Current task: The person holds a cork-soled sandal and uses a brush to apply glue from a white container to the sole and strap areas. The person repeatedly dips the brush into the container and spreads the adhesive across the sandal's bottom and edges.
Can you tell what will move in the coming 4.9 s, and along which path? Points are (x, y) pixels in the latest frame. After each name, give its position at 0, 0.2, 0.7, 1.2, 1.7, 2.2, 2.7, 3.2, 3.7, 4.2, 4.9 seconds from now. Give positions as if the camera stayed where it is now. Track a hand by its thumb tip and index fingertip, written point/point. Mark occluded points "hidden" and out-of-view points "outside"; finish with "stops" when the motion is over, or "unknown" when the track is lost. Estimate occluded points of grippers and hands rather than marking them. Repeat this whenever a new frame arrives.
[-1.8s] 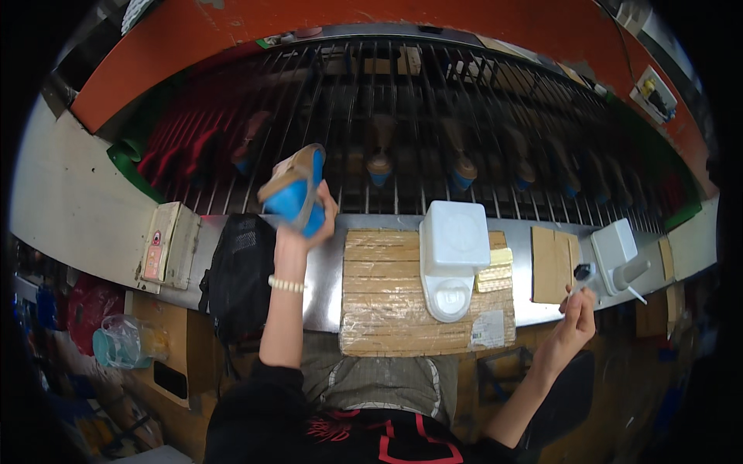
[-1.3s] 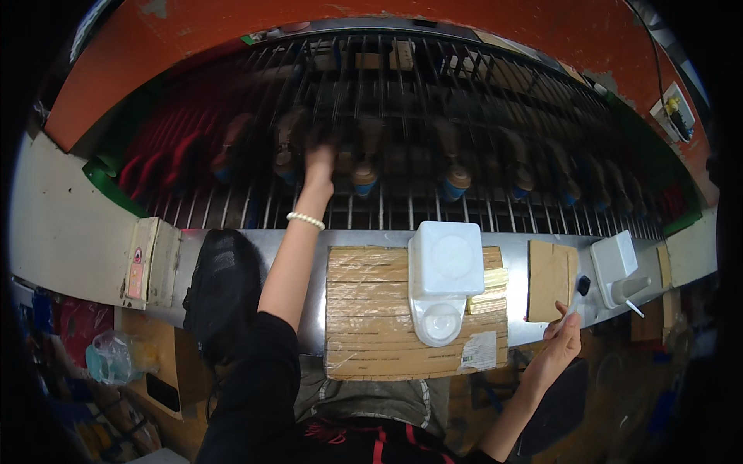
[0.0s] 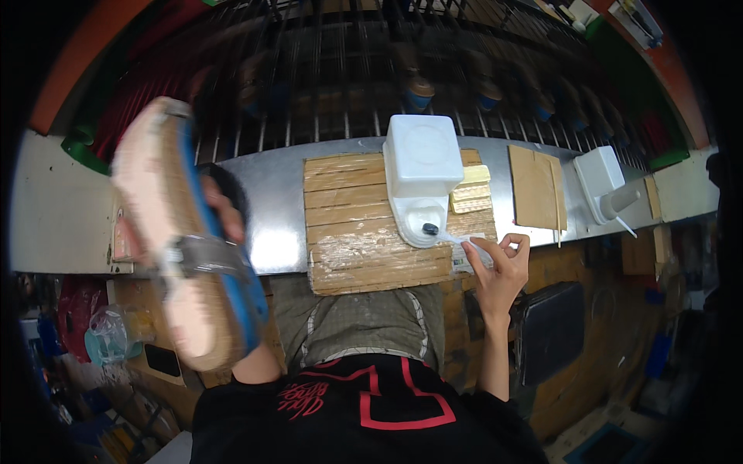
light blue glue toothbrush: (462, 239) (484, 233) (471, 244) (524, 190) (510, 296) (493, 272) (487, 290) (474, 308) (498, 234) (448, 316) (463, 220)
cork-soled sandal on blue last: (186, 232) (292, 240) (380, 243) (397, 270) (408, 284) (389, 270) (381, 271) (365, 244) (353, 246) (254, 222) (222, 236)
left hand: (120, 218)/(206, 175) (222, 230)/(270, 187) (356, 344)/(345, 191) (376, 385)/(370, 217) (385, 397)/(379, 213) (366, 359)/(374, 212) (358, 339)/(368, 206) (314, 291)/(348, 168) (252, 210)/(303, 122) (177, 257)/(198, 177) (152, 197)/(242, 172)
right hand: (470, 244)/(477, 239) (475, 237)/(479, 229) (447, 275)/(498, 218) (515, 221)/(549, 184) (467, 309)/(524, 255) (468, 290)/(509, 238) (473, 301)/(514, 242) (451, 315)/(493, 266) (475, 269)/(506, 227) (434, 327)/(474, 274) (466, 233)/(479, 221)

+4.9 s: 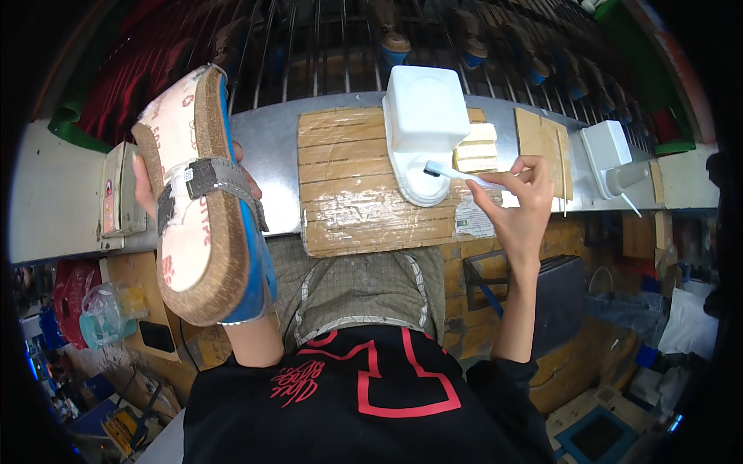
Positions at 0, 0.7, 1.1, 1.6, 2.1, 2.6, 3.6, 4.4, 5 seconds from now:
light blue glue toothbrush: (467, 177) (454, 264) (445, 305) (447, 306) (446, 271) (457, 182) (535, 141) (476, 287) (475, 250)
cork-soled sandal on blue last: (203, 191) (246, 173) (248, 183) (288, 198) (315, 213) (85, 175) (346, 173) (329, 168) (307, 161)
left hand: (128, 154)/(226, 121) (128, 162)/(197, 98) (130, 158)/(201, 86) (172, 143)/(253, 105) (208, 153)/(289, 118) (76, 254)/(62, 100) (260, 309)/(184, 84) (191, 175)/(161, 43) (347, 114)/(200, 72)
right hand: (470, 192)/(485, 179) (454, 290)/(467, 216) (423, 322)/(451, 259) (430, 329)/(448, 260) (439, 283)/(446, 230) (465, 192)/(480, 183) (505, 179)/(573, 113) (442, 311)/(513, 212) (442, 255)/(480, 196)

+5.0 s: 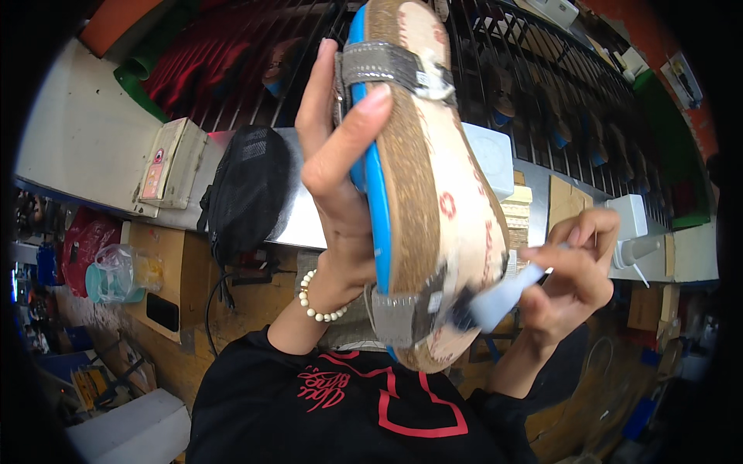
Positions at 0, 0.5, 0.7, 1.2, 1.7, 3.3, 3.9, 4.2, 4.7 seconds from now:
light blue glue toothbrush: (519, 284) (514, 302) (516, 311) (482, 325) (493, 332) (586, 236) (579, 256) (570, 244) (501, 241)
cork-soled sandal on blue last: (424, 191) (427, 205) (424, 211) (398, 204) (386, 218) (321, 80) (313, 71) stops
cork-soled sandal on blue last: (457, 92) (457, 92) (457, 92) (457, 92) (457, 92) (457, 92) (457, 92) (458, 58) (317, 51)
left hand: (449, 162)/(370, 94) (442, 161)/(381, 99) (441, 142)/(348, 85) (399, 141)/(301, 87) (405, 212)/(330, 129) (309, 87)/(332, 83) (282, 83)/(295, 80) (408, 78)/(382, 58) (272, 67)/(313, 38)
right hand: (493, 286)/(529, 244) (487, 307)/(540, 256) (479, 323)/(529, 274) (462, 323)/(507, 277) (464, 324)/(508, 279) (572, 243)/(574, 242) (574, 261)/(567, 267) (561, 251)/(560, 251) (512, 255)/(520, 242)

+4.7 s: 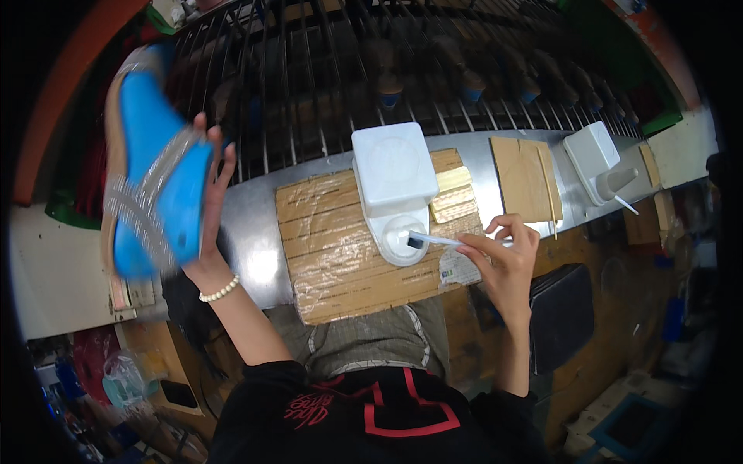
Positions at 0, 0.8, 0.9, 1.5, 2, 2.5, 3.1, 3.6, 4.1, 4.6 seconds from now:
light blue glue toothbrush: (447, 241) (446, 237) (447, 245) (422, 318) (489, 240) (445, 376) (440, 329) (431, 374) (430, 393) (440, 241)
cork-soled sandal on blue last: (151, 168) (224, 343) (249, 332) (357, 301) (383, 313) (384, 314) (357, 318) (341, 325) (294, 350) (195, 343)
left hand: (135, 191)/(169, 124) (165, 340)/(224, 224) (204, 346)/(258, 239) (338, 451)/(349, 278) (363, 453)/(323, 289) outside/(315, 268) (285, 448)/(342, 273) (260, 428)/(314, 250) (187, 326)/(293, 227) (124, 288)/(177, 218)
right hand: (463, 252)/(468, 236) (456, 242)/(462, 234) (457, 247)/(465, 233) (399, 347)/(450, 284) (452, 273)/(519, 220) (430, 393)/(465, 323) (424, 366)/(469, 279) (422, 384)/(454, 329) (422, 411)/(443, 359) (453, 244)/(465, 235)

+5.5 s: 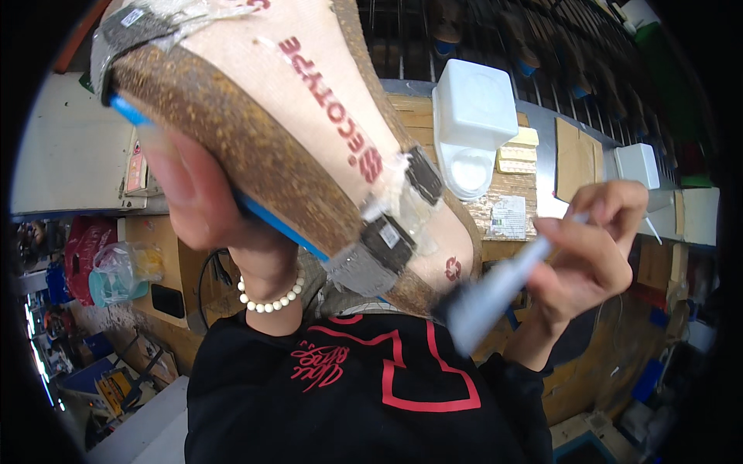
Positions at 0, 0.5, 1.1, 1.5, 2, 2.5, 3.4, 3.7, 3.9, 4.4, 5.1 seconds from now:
light blue glue toothbrush: (517, 269) (487, 272) (493, 298) (515, 211) (496, 194) (552, 242) (588, 221) (565, 248) (559, 256) (566, 138) (519, 267)
cork-soled sandal on blue last: (302, 145) (326, 162) (364, 187) (299, 127) (144, 92) (382, 109) (457, 146) (433, 145) (416, 149) (408, 154) (382, 154)
left hand: (153, 190)/(183, 102) (185, 116)/(261, 54) (240, 128)/(333, 92) (146, 141)/(198, 69) (166, 91)/(151, 21) (315, 107)/(284, 2) (396, 234)/(267, 19) (312, 184)/outside (245, 114)/outside (391, 66)/(283, 9) (410, 45)/outside
right hand: (488, 286)/(538, 219) (466, 289)/(498, 227) (471, 322)/(498, 262) (512, 222)/(531, 197) (503, 197)/(519, 195) (524, 254)/(576, 202) (557, 234)/(617, 150) (534, 263)/(593, 176) (529, 282)/(589, 195) (542, 174)/(578, 127) (481, 284)/(542, 210)

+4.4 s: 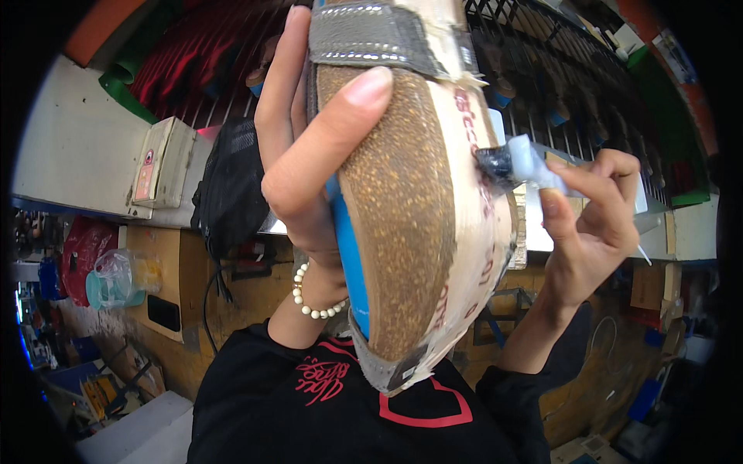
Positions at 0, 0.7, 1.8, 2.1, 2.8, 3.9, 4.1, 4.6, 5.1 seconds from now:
light blue glue toothbrush: (546, 174) (503, 285) (452, 307) (485, 305) (505, 172) (580, 211) (581, 220) (492, 213) (488, 218)
cork-soled sandal on blue last: (416, 191) (396, 190) (365, 193) (383, 206) (394, 200) (318, 54) stops
cork-soled sandal on blue last: (450, 69) (450, 69) (450, 69) (450, 69) (450, 69) (450, 69) (421, 37) (338, 95) (252, 161)
left hand: (404, 121)/(330, 70) (417, 98)/(329, 45) (410, 155)/(345, 82) (411, 154)/(358, 85) (414, 171)/(363, 94) (397, 47)/(377, 35) (410, 79)/(400, 62) (258, 39)/(376, 35) (216, 144)/(294, 74)
right hand: (524, 206)/(556, 164) (471, 300)/(522, 236) (432, 318)/(473, 270) (450, 317)/(494, 268) (509, 201)/(532, 182) (567, 219)/(565, 221) (571, 225)/(569, 224) (495, 227)/(505, 216) (492, 231)/(502, 223)

